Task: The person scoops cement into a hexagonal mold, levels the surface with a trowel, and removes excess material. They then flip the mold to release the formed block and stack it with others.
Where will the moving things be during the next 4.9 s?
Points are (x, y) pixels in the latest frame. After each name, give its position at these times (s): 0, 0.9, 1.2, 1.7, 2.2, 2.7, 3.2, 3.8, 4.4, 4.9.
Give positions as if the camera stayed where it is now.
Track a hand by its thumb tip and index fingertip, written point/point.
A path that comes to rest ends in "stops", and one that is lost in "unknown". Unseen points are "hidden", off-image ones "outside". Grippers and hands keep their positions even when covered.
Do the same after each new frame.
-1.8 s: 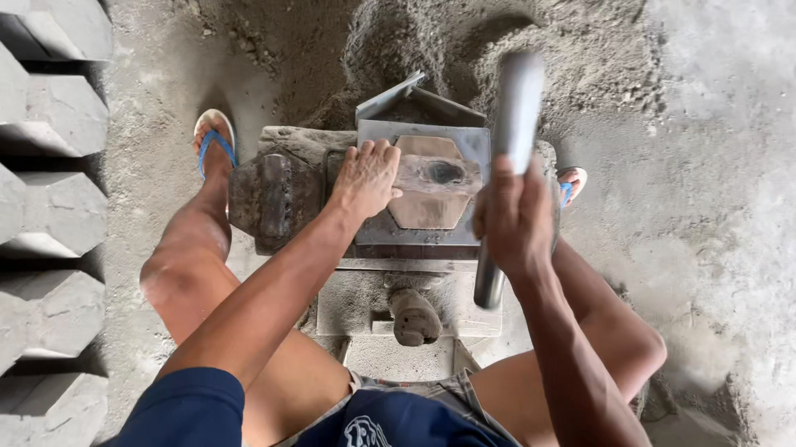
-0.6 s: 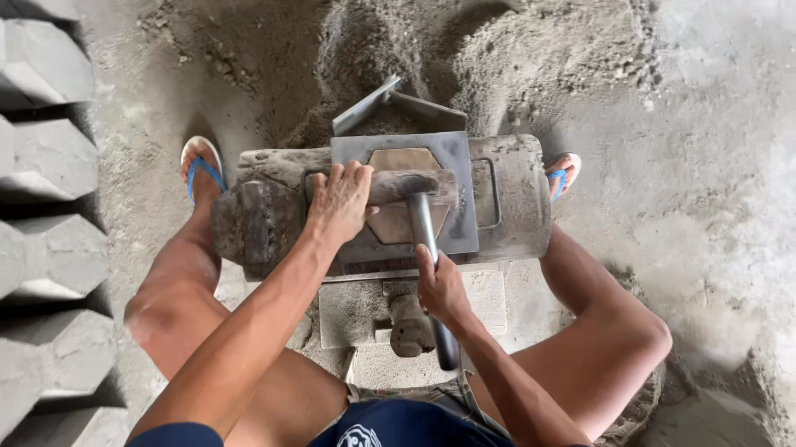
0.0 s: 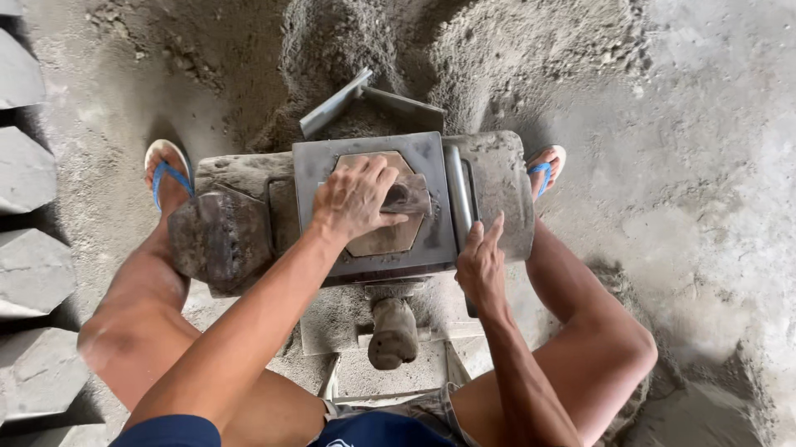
wooden hexagonal tamper: (378, 202) (48, 246) (157, 379) (218, 352) stops
flat rectangular metal trowel: hidden hidden hidden hidden hidden (629, 371) (610, 388) (617, 371) (684, 252) (477, 175)
left hand: (404, 228)/(386, 188) (48, 271)/outside (142, 396)/(100, 391) (56, 289)/(37, 283) (351, 220)/(310, 189) (710, 299)/(705, 278) (686, 341)/(653, 341) (756, 365)/(726, 358) (449, 178)/(454, 162) (335, 198)/(334, 171)
right hand: (479, 232)/(495, 222) outside/(18, 250) (108, 401)/(111, 387) (87, 320)/(69, 295) (355, 194)/(356, 158) (676, 352)/(697, 363) (601, 392)/(603, 410) (600, 366)/(597, 373) (639, 265)/(655, 272) (480, 223)/(490, 187)

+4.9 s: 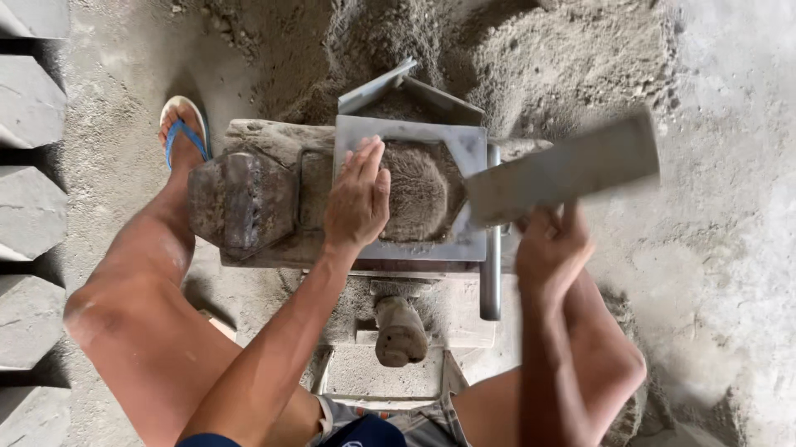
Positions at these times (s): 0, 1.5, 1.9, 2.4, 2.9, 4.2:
flat rectangular metal trowel: (562, 168) (434, 140) (455, 179) (371, 188) (696, 276) hidden
left hand: (388, 178)/(387, 151) (378, 156)/(373, 127) (384, 169)/(380, 139) (357, 146)/(367, 114) (689, 236)/(693, 226) (718, 298)/(703, 307)
right hand: (544, 221)/(561, 185) (446, 154)/(452, 141) (462, 190)/(476, 191) (377, 199)/(383, 192) (688, 299)/(682, 291) (719, 340)/(702, 341)

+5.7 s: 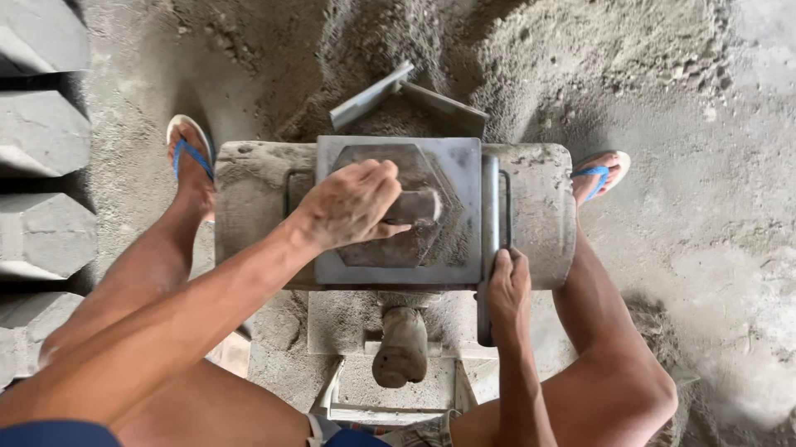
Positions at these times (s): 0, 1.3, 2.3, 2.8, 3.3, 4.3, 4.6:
steel pipe: (489, 246) (458, 212) (414, 253) (410, 263) (409, 258) (421, 260) (458, 273)
left hand: (409, 235)/(385, 201) (386, 290)/(362, 190) (389, 282)/(358, 189) (391, 277)/(359, 184) (385, 280)/(356, 186) (389, 281)/(359, 187) (418, 266)/(390, 177)
right hand: (509, 261)/(505, 260) (433, 251)/(453, 221) (400, 242)/(397, 260) (387, 242)/(395, 272) (418, 238)/(408, 255) (403, 250)/(400, 280) (459, 246)/(443, 279)

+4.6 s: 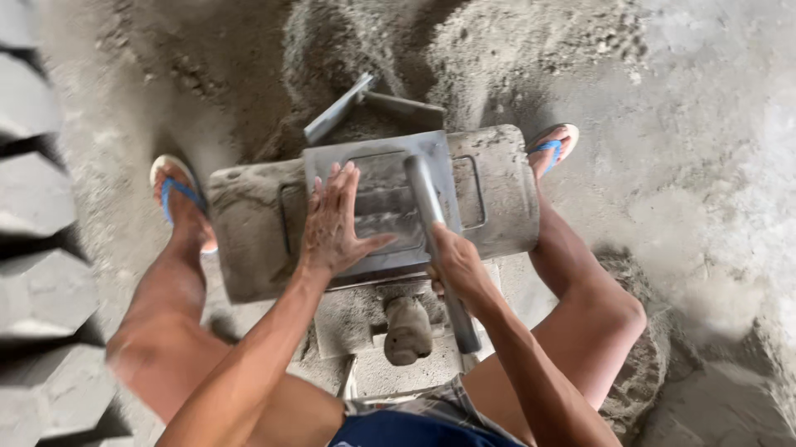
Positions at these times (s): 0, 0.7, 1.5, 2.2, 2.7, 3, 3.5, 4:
steel pipe: (440, 251) (525, 183) (525, 197) stops
dark metal hexagonal press lid: (378, 202) (387, 196) (371, 183) (419, 354) (413, 362) (413, 352) (411, 360) (265, 259)
square steel mold with hexagonal cavity: (382, 205) (382, 205) (374, 186) (416, 343) (395, 303) stops
left hand: (405, 249)/(367, 179) (337, 147)/(336, 154) (276, 158)/(277, 182) (314, 325)/(322, 342) (333, 307)/(334, 317) (394, 362)/(382, 350) (427, 398)/(413, 359) (294, 262)/(263, 256)
right hand: (436, 226)/(428, 257) (512, 192)/(538, 183) (447, 139)/(445, 138) (503, 292)/(496, 295) (477, 287)/(479, 281) (456, 376)/(448, 337) (437, 392)/(429, 360) (305, 241)/(282, 241)

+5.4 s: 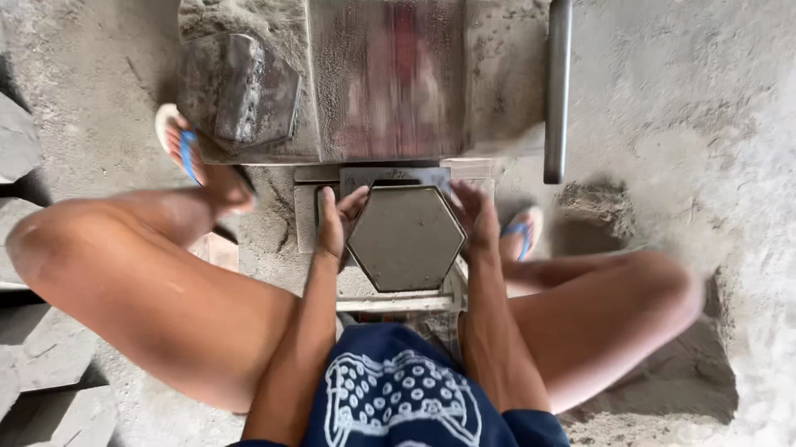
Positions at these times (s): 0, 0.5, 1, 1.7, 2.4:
hexagonal cement block: (405, 237) (406, 207) hidden hidden outside
left hand: (325, 201)/(362, 198) (281, 158)/(334, 139) unknown
right hand: (475, 198)/(463, 193) (481, 145)/(444, 136) unknown

